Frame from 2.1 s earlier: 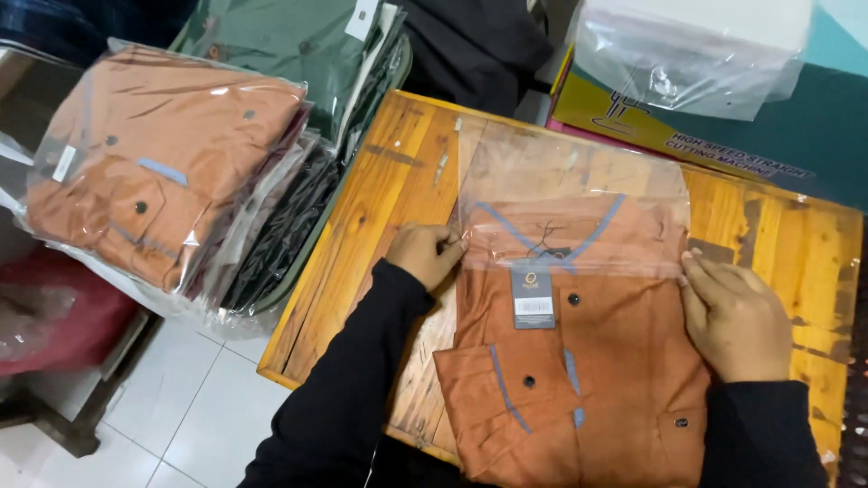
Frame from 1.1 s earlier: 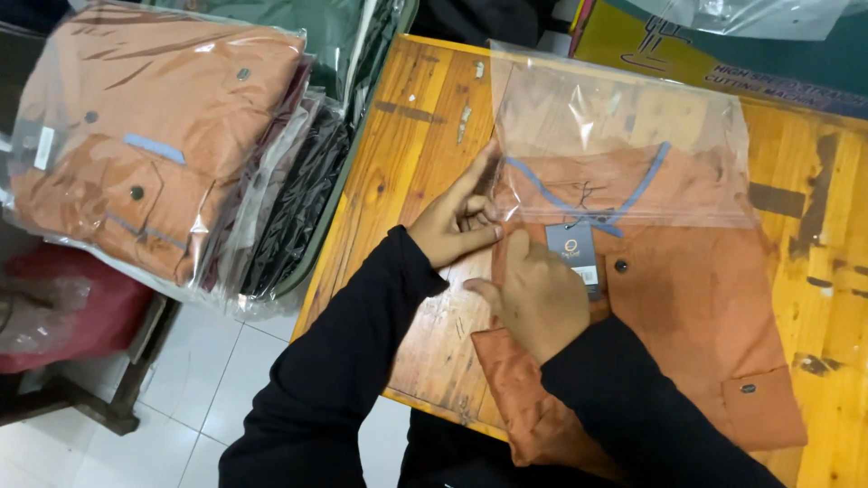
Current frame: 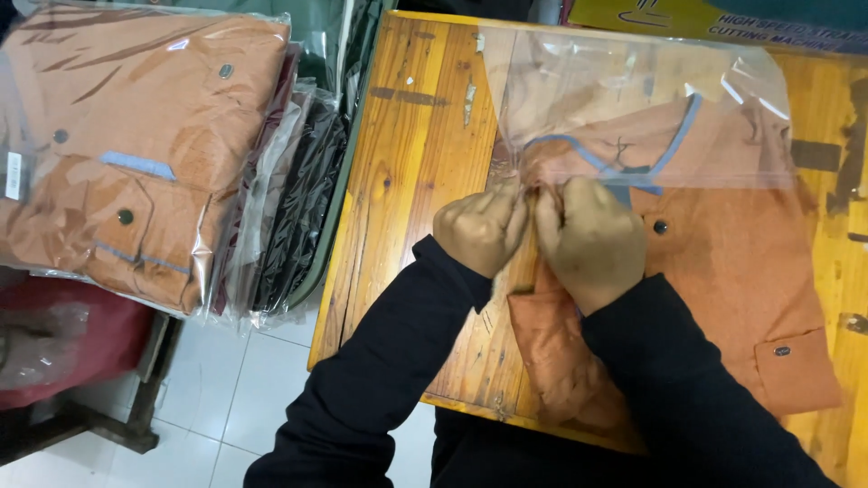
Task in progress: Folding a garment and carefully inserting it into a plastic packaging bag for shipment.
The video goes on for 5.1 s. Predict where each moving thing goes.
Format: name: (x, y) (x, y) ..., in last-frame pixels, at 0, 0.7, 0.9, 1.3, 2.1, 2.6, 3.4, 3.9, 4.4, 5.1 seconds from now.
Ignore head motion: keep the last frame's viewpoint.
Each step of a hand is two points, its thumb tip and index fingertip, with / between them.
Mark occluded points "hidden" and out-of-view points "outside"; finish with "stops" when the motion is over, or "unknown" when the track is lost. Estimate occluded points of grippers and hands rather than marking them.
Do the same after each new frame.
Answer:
orange shirt with blue trim: (671, 258) (659, 243) (663, 239) (653, 239) (653, 245) (652, 248) (667, 328) (667, 317) stops
clear plastic packaging bag: (640, 111) (653, 101) (650, 99) (650, 99) (652, 104) (657, 94) (711, 183) (721, 163) (693, 151) (715, 123)
left hand: (515, 190)/(522, 180) (516, 188)/(517, 178) (510, 189)/(514, 174) (510, 186)/(514, 174) (509, 186)/(510, 180) (512, 187)/(511, 177) (532, 289)/(537, 295) (585, 227)/(581, 184) (569, 244)/(551, 171) (550, 248)/(545, 185)
right hand: (552, 191)/(569, 219) (522, 195)/(525, 187) (552, 274)/(563, 239) (541, 313)/(565, 265) (664, 291)/(677, 244) (814, 175)/(828, 153) (829, 306)/(820, 355) (842, 233)/(839, 203) (800, 280)/(838, 214) outside

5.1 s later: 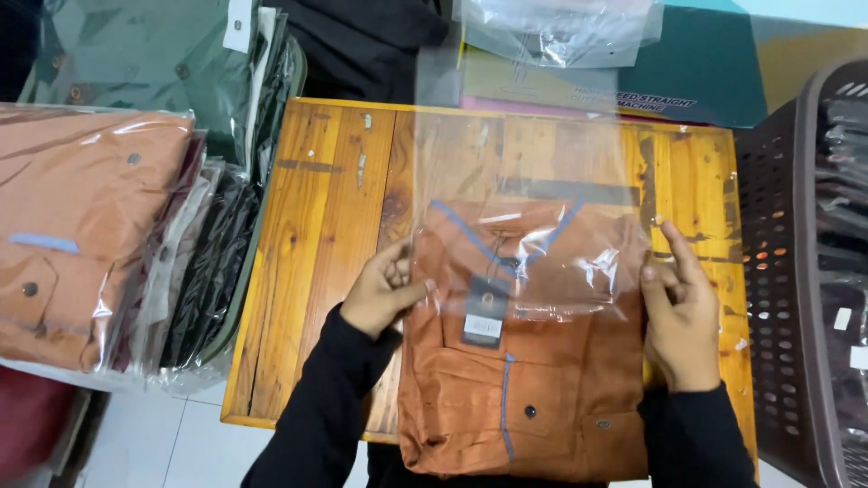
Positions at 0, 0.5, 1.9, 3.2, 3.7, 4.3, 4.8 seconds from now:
orange shirt with blue trim: (526, 336) (525, 339) (528, 320) (529, 290) (516, 317) (512, 320) (504, 298)
clear plastic packaging bag: (522, 183) (521, 196) (528, 198) (504, 200) (472, 253) (474, 244) (474, 234)
left hand: (431, 286)/(425, 235) (437, 306)/(435, 264) (517, 469)/(495, 362) (460, 291)/(459, 294) (459, 429)/(399, 376) (580, 334)/(600, 303) (543, 361)/(526, 309)
right hand: (647, 269)/(669, 225) (633, 299)/(657, 250) (523, 441)/(578, 371) (584, 389)/(559, 347) (596, 455)/(567, 404) (590, 451)/(557, 411) (556, 396)/(550, 366)

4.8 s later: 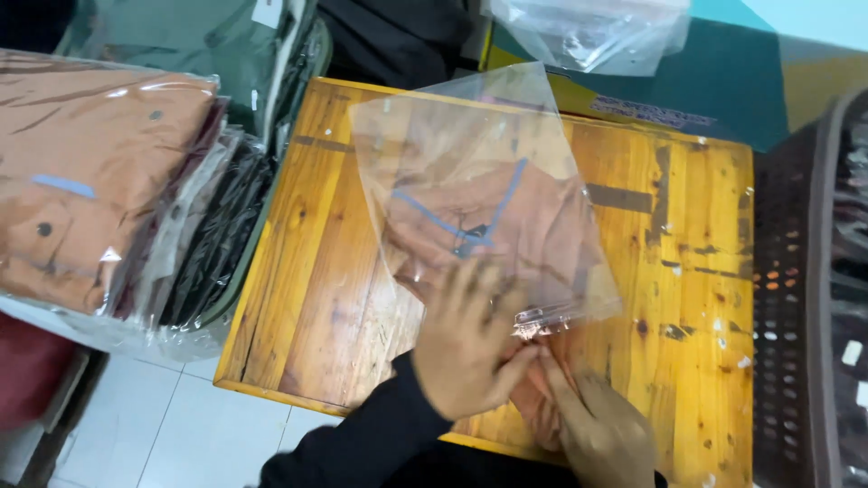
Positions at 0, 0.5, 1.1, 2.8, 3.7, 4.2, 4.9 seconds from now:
orange shirt with blue trim: (505, 282) (497, 299) (486, 262) (473, 228) (489, 231) (471, 220) (478, 227)
clear plastic packaging bag: (481, 210) (473, 218) (490, 225) (474, 232) (488, 234) (471, 222) (478, 229)
left hand: (539, 343)/(526, 289) (369, 282)/(413, 277) (442, 301)/(449, 303) (397, 315)/(450, 310) (386, 168)/(376, 132) (392, 175)/(396, 137) (392, 187)/(394, 149)
right hand: (548, 384)/(545, 354) (592, 415)/(554, 374) (552, 353)/(521, 326) (444, 355)/(456, 294) (440, 382)/(418, 362) (408, 390)/(430, 320) (443, 405)/(471, 328)

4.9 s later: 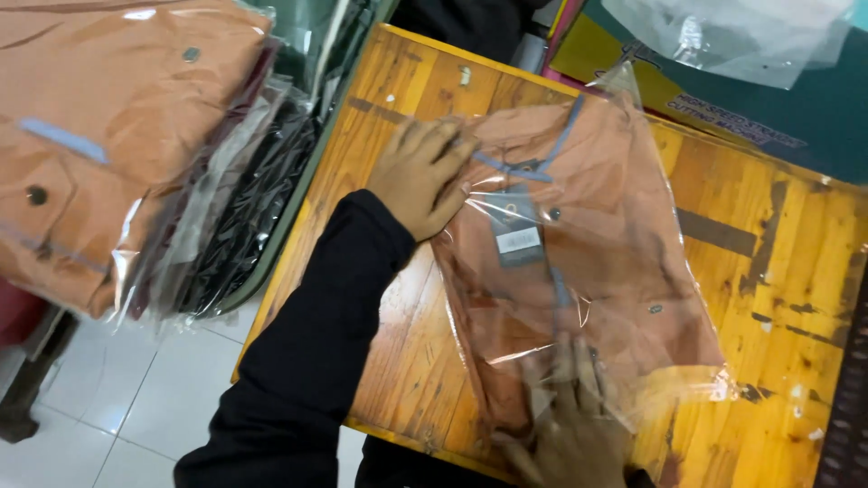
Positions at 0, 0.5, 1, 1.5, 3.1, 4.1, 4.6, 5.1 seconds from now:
orange shirt with blue trim: (572, 258) (573, 257) (590, 269) (585, 266) (601, 287) (598, 292) (591, 284) (582, 269)
clear plastic packaging bag: (572, 260) (573, 257) (588, 272) (583, 272) (596, 301) (590, 305) (583, 297) (580, 281)
left hand: (468, 187)/(478, 139) (518, 347)/(531, 261) (520, 448)/(466, 341) (484, 396)/(472, 351) (502, 352)/(506, 271) (591, 241)/(575, 160) (544, 245)/(549, 158) (532, 351)/(502, 259)
right hand: (486, 438)/(529, 360) (559, 406)/(558, 355) (716, 424)/(751, 392) (682, 362)/(709, 351) (711, 353)/(754, 300) (631, 224)/(662, 161) (634, 241)/(655, 178) (562, 374)/(591, 301)

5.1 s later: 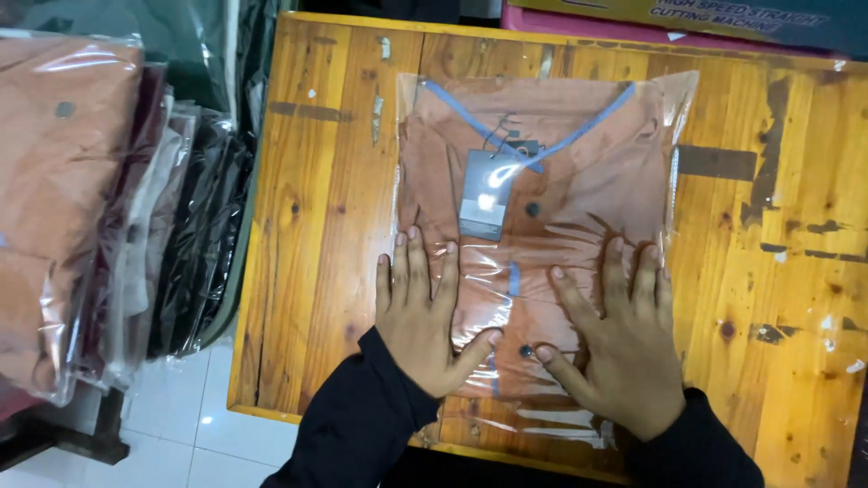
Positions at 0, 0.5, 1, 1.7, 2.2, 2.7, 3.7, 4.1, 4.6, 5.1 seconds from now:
orange shirt with blue trim: (532, 241) (543, 277) (559, 343) (604, 280) (581, 258) (553, 235) (534, 206) (538, 203) stops
clear plastic packaging bag: (532, 255) (541, 286) (555, 350) (609, 291) (577, 261) (551, 240) (535, 211) stops
left hand: (499, 335)/(451, 245) (429, 317)/(411, 309) (439, 303)/(412, 241) (594, 256)/(658, 150) (541, 414)/(555, 374) (444, 400)/(436, 366) (444, 360)/(443, 318) (452, 364)/(429, 304) (417, 426)/(446, 381) (410, 427)/(438, 378)
right hand: (538, 353)/(555, 272) (476, 460)/(506, 376) outside/(616, 420) (745, 386)/(817, 361) (712, 312)/(719, 288) (673, 333)/(680, 323) (677, 320)/(694, 301) (700, 311)/(699, 296) (471, 426)/(453, 407) (451, 423)/(438, 399)

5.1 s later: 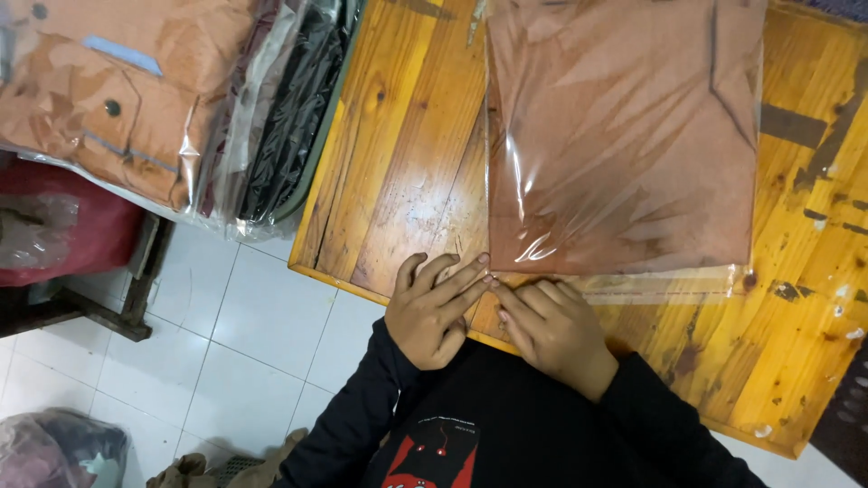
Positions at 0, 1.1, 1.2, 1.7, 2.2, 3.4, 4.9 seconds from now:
left hand: (461, 314)/(495, 276) (463, 311)/(496, 274) (466, 309)/(496, 275) (466, 310)/(496, 279) (468, 308)/(494, 278) (468, 277)/(480, 268) (572, 298)/(566, 289)

